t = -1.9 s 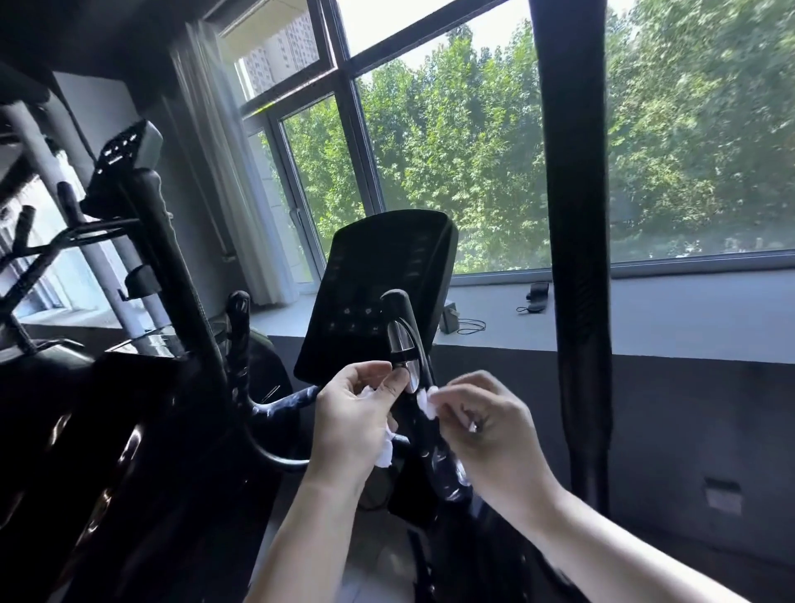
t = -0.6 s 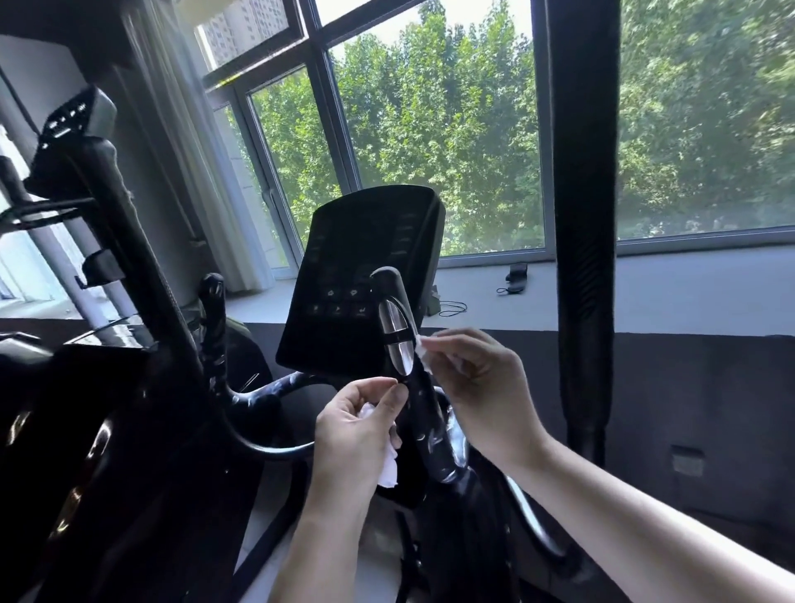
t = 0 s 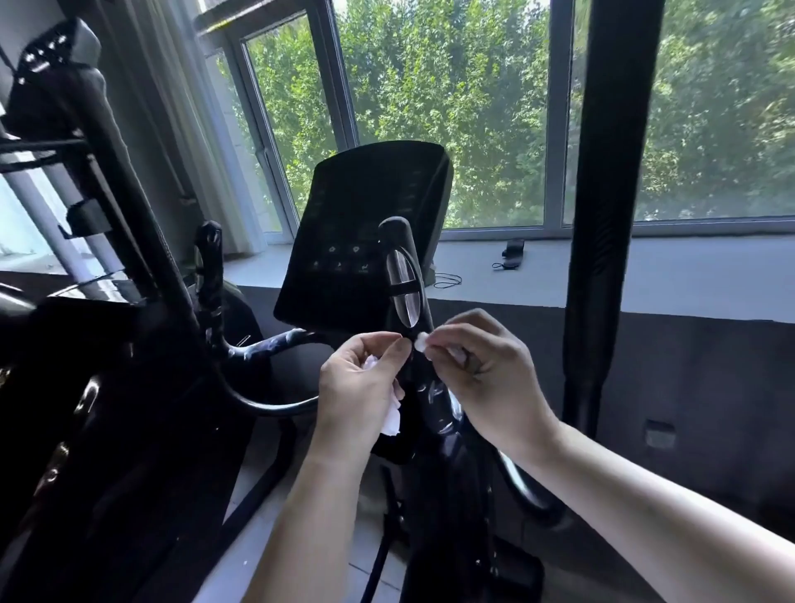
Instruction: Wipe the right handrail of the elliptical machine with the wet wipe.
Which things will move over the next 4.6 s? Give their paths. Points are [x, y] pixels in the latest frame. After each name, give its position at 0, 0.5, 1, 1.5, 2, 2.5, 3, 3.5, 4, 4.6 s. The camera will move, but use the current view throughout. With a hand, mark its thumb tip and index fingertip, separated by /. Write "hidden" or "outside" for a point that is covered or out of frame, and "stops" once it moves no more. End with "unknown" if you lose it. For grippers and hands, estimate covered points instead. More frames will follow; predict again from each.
small white wet wipe: [425, 342] [426, 355] [423, 377] [435, 381] [428, 401] [427, 401] [432, 346] [426, 317] [441, 341] [439, 358]
larger crumpled white wipe: [390, 410] [390, 417] [393, 428] [396, 437] [396, 445] [394, 445] [406, 444] [413, 448] stops
left hand: [405, 339]/[402, 343] [408, 347]/[402, 348] [409, 357]/[404, 356] [412, 365]/[406, 365] [413, 371]/[407, 371] [412, 371]/[406, 373] [419, 370]/[412, 370] stops
right hand: [430, 347]/[427, 348] [431, 360]/[429, 360] [431, 378]/[423, 377] [447, 379]/[439, 386] [442, 398]/[430, 403] [436, 397]/[431, 412] [448, 347]/[439, 348] [432, 321]/[432, 318] [451, 347]/[451, 346] [449, 360]/[444, 363]

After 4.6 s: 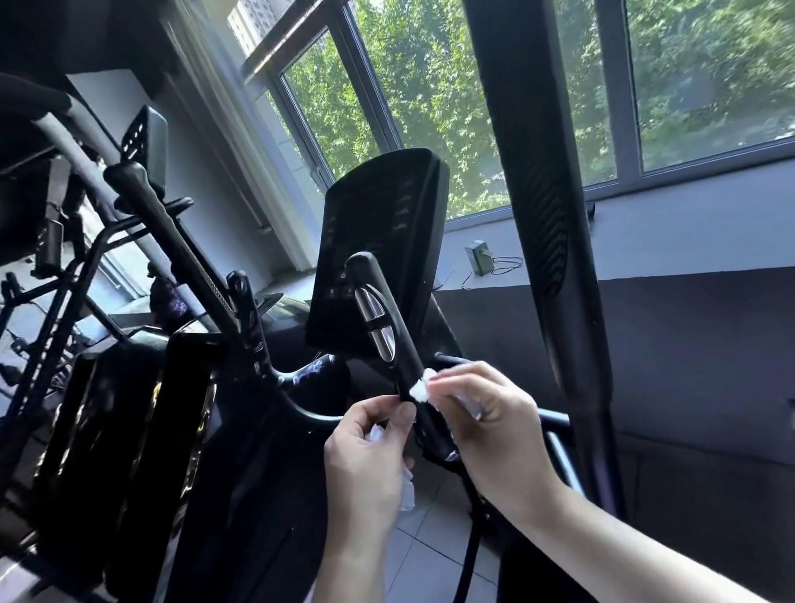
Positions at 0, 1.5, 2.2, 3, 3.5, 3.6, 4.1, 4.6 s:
small white wet wipe: [422, 389] [407, 449] [370, 378] [414, 453] [430, 472] [421, 459] [448, 422] [451, 419]
larger crumpled white wipe: [406, 487] [362, 499] [355, 414] [392, 467] [407, 472] [398, 468] hidden hidden
left hand: [409, 402]/[405, 403] [406, 477]/[393, 453] [378, 381]/[383, 385] [422, 450]/[412, 459] [438, 460]/[425, 473] [426, 453]/[417, 463] [445, 425]/[446, 428] [448, 422]/[448, 424]
right hand: [433, 391]/[427, 395] [441, 468]/[421, 451] [442, 389]/[416, 368] [445, 402]/[411, 384] [444, 398]/[416, 382] [442, 398]/[415, 381] [443, 404]/[418, 375] [443, 403]/[418, 376]

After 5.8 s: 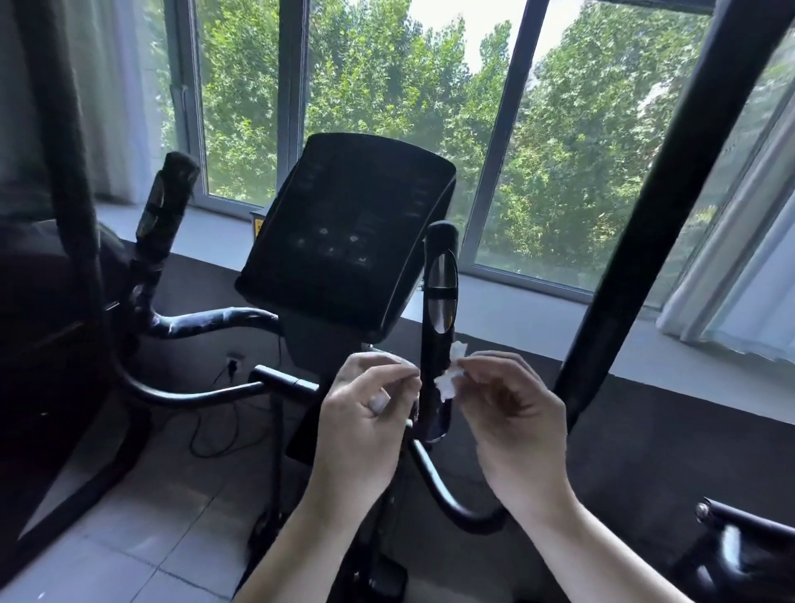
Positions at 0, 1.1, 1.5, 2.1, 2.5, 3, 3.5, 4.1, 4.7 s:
small white wet wipe: [450, 372] [447, 449] [463, 417] [462, 393] [448, 422] [454, 422] [451, 411] [444, 433] [440, 406]
larger crumpled white wipe: [379, 402] [389, 456] [402, 453] [415, 439] [444, 483] [456, 486] [448, 482] [436, 463] [429, 440]
left hand: [414, 382]/[420, 376] [416, 398]/[419, 395] [431, 406]/[431, 400] [436, 406]/[436, 399] [431, 409]/[435, 396] [446, 411]/[443, 404] [449, 405]/[439, 406] [451, 407]/[438, 408] [457, 413]/[440, 409]
right hand: [457, 381]/[455, 370] [450, 453]/[449, 449] [470, 415]/[473, 402] [455, 402]/[465, 390] [444, 437]/[463, 420] [454, 431]/[463, 417] [450, 413]/[458, 406] [444, 445]/[449, 435] [441, 411]/[444, 403]

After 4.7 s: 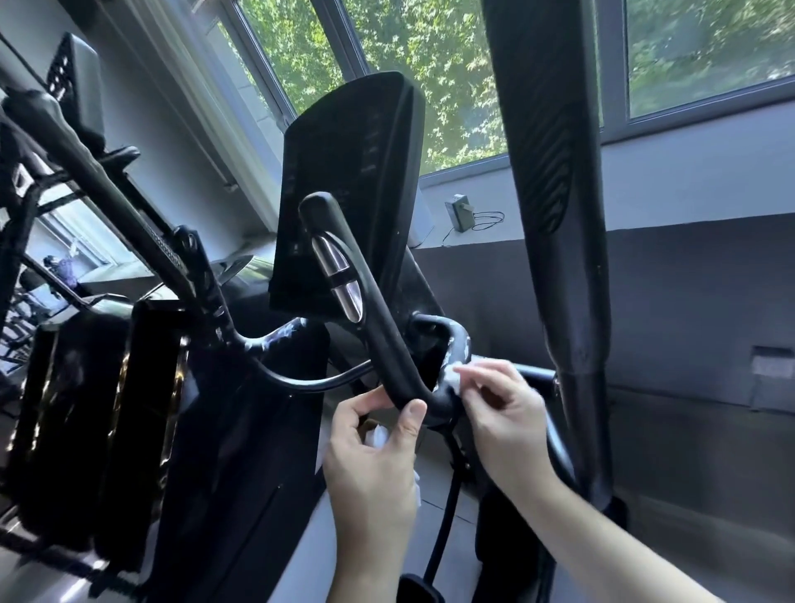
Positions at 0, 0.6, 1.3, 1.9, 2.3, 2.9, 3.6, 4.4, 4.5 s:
small white wet wipe: [453, 377] [457, 349] [461, 387] [473, 340] [472, 369] [419, 436] [409, 422] [415, 429] [423, 428]
larger crumpled white wipe: [378, 438] [375, 434] [370, 431] [369, 431] [372, 431] [390, 489] [429, 502] [441, 508] [448, 501]
left hand: [419, 399]/[397, 399] [423, 401]/[397, 398] [420, 402]/[392, 393] [419, 400]/[394, 398] [418, 399]/[394, 397] [387, 408]/[389, 405] [414, 420]/[418, 428] [424, 427]/[427, 433] [427, 426]/[430, 432]
right hand: [461, 380]/[453, 373] [467, 350]/[457, 343] [473, 392]/[460, 385] [462, 333]/[461, 334] [473, 370]/[467, 364] [427, 446]/[429, 443] [464, 421]/[438, 398] [454, 412]/[422, 400] [456, 411]/[423, 399]

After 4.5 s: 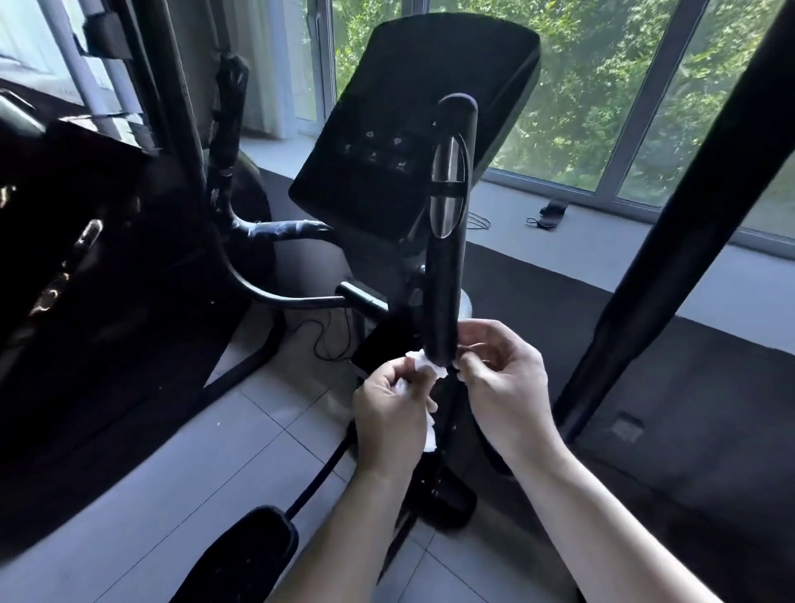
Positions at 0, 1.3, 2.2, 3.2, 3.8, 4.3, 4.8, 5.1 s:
small white wet wipe: [426, 364] [421, 334] [430, 327] [458, 316] [442, 328] [439, 317] [449, 280] [465, 298]
larger crumpled white wipe: [429, 433] [402, 398] hidden hidden hidden hidden hidden hidden
left hand: [430, 364]/[432, 370] [425, 332]/[424, 336] [434, 316]/[436, 321] [448, 317]/[450, 320] [430, 333]/[437, 339] [436, 321]/[438, 327] [443, 286]/[448, 287] [456, 295]/[460, 301]
right hand: [467, 359]/[447, 337] [431, 354]/[425, 321] [437, 347]/[422, 331] [417, 336]/[410, 310] [438, 349]/[425, 320] [440, 362]/[439, 339] [451, 367]/[439, 339] [443, 364]/[437, 336]

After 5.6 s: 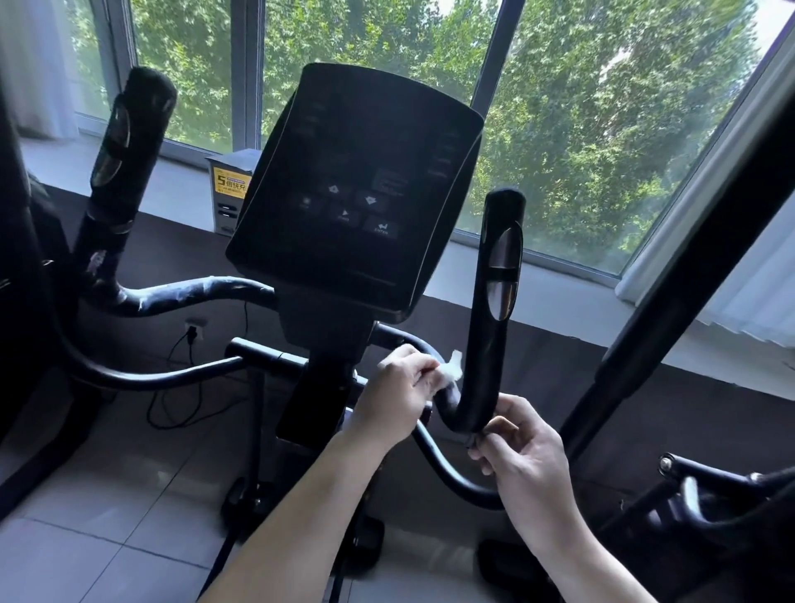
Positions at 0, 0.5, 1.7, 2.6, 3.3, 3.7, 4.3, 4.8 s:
small white wet wipe: [450, 369] [423, 367] [429, 389] [504, 449] [506, 438] [533, 452] [546, 455] [581, 483]
larger crumpled white wipe: hidden hidden [427, 463] [452, 477] [442, 446] [465, 483] [484, 515] outside
left hand: [441, 369]/[439, 374] [427, 360]/[427, 374] [433, 399]/[435, 402] [489, 459]/[505, 457] [482, 423]/[473, 416] [488, 427]/[482, 417] [489, 432]/[484, 413] [597, 473]/[598, 494]
right hand: [483, 442]/[470, 410] [479, 442]/[470, 407] [477, 433]/[473, 400] [511, 454]/[503, 445] [510, 437]/[509, 428] [529, 457]/[539, 449] [540, 456]/[553, 450] [584, 493]/[592, 491]

